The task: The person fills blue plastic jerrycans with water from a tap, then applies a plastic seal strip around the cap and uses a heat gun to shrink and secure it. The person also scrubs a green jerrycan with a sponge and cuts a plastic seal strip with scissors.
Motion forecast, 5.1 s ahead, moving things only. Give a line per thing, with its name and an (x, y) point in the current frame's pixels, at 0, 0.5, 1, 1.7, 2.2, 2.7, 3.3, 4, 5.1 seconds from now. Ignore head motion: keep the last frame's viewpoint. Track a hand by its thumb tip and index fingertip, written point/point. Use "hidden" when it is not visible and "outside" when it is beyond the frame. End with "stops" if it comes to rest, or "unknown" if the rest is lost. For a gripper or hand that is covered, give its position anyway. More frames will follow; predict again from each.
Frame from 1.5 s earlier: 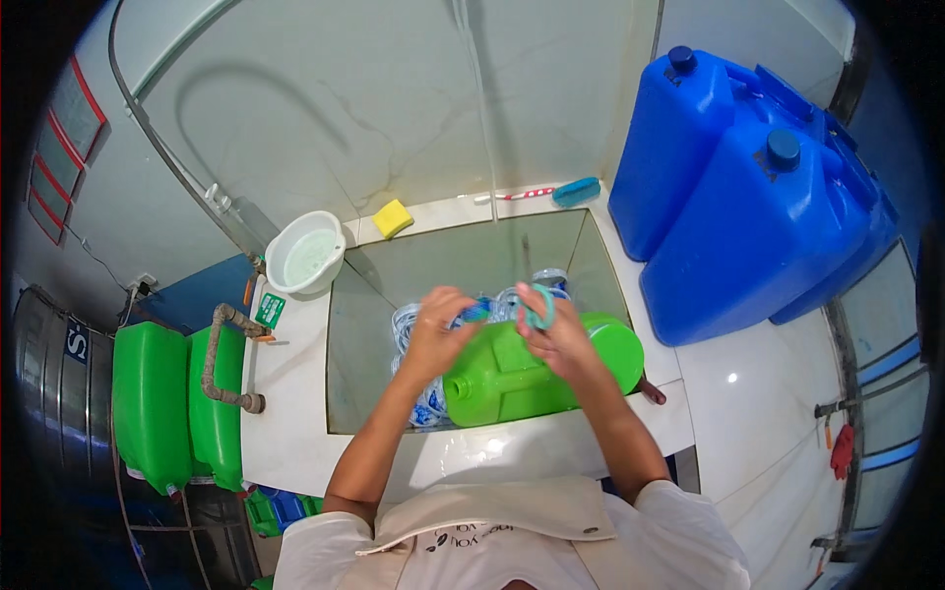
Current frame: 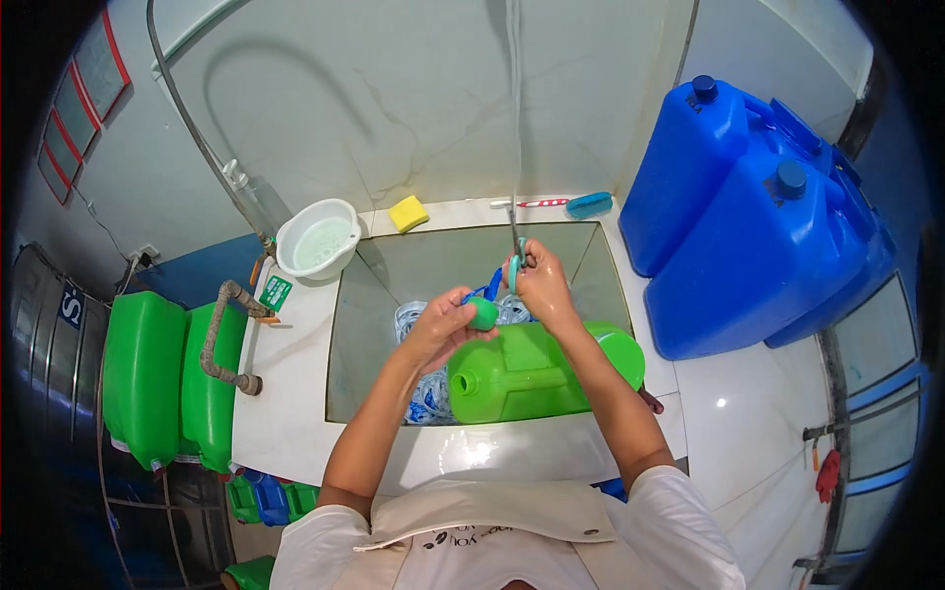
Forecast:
teal-handled scissors: (517, 254) (630, 283) (604, 344) (403, 284) (508, 380) (367, 317) (454, 365) (468, 327) (556, 229)
light green jerrycan: (537, 373) (537, 373) (481, 380) (427, 389) (436, 381) (444, 383) stops
small green cap: (481, 313) (318, 340) (296, 374) stops
large green lid: (619, 363) (619, 363) (553, 369) (447, 380) (452, 379) (412, 379) (413, 324) (441, 305) (446, 308)
white and green printed seal strip: hidden (592, 372) hidden hidden hidden hidden (405, 294) (435, 294) (540, 261)
left hand: (479, 309)/(482, 300) (327, 337)/(306, 328) (459, 346)/(457, 326) (464, 414)/(435, 388) (432, 378)/(409, 367) (387, 374)/(384, 377) (408, 325)/(396, 309) (437, 307)/(426, 291) (427, 324)/(420, 303)
right hand: (504, 268)/(512, 261) (610, 286)/(615, 287) (589, 352)/(576, 332) (392, 279)/(389, 282) (478, 396)/(483, 358) (358, 320)/(362, 327) (463, 359)/(454, 405) (478, 320)/(464, 366) (544, 250)/(552, 240)

